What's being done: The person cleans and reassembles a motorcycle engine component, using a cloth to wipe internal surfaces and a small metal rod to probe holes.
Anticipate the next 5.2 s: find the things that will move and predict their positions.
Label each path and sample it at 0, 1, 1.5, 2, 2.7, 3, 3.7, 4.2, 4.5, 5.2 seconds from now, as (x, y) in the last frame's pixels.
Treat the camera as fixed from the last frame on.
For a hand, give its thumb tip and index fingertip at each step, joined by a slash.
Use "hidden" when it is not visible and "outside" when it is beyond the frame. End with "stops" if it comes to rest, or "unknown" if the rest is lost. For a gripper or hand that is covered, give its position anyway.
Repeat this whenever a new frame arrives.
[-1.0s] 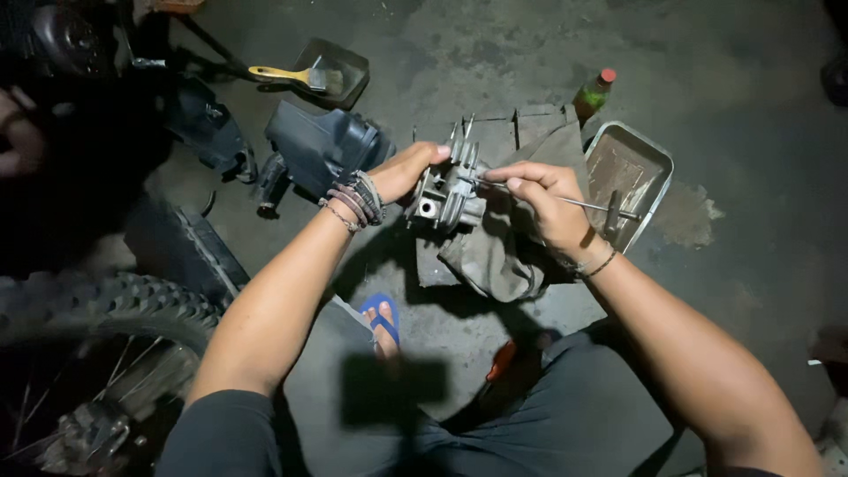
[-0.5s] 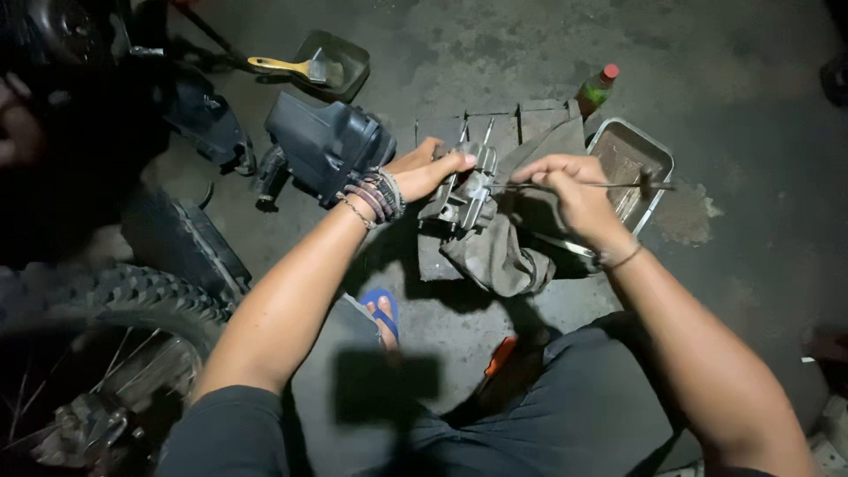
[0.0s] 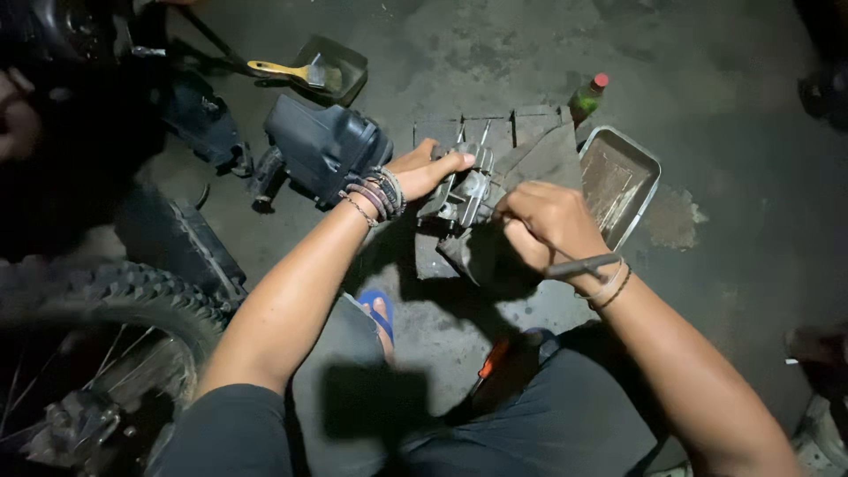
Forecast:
long metal rod with dark crosspiece: (546, 248) (547, 248) (540, 249) (532, 248) (530, 249) (532, 245) (563, 213) (591, 196) (543, 210) (569, 219)
left hand: (473, 159)/(436, 147) (474, 160)/(437, 147) (474, 162)/(437, 147) (476, 163)/(435, 144) (476, 158)/(435, 143) (477, 160)/(435, 143) (473, 166)/(440, 146) (466, 159)/(446, 140) (448, 150)/(441, 131) (455, 132)/(460, 122)
right hand: (507, 220)/(507, 226) (509, 217)/(508, 226) (504, 223)/(515, 232) (500, 230)/(512, 240) (499, 232)/(511, 242) (500, 228)/(511, 238) (531, 193)/(520, 204) (546, 163)/(530, 185) (517, 192)/(511, 180) (549, 187)/(529, 184)

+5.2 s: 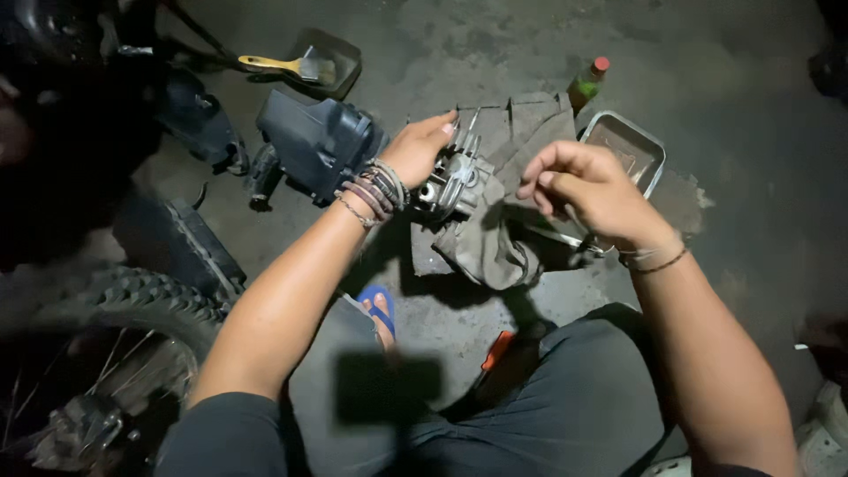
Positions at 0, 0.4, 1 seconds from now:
finned metal cylinder head: (452, 183) (451, 180) (442, 168)
long metal rod with dark crosspiece: (567, 212) (533, 193) (540, 208)
left hand: (448, 125)/(454, 114) (448, 123)/(459, 125) (424, 110)/(445, 114)
right hand: (546, 179)/(525, 177) (507, 188)/(491, 170) (490, 209)/(462, 180)

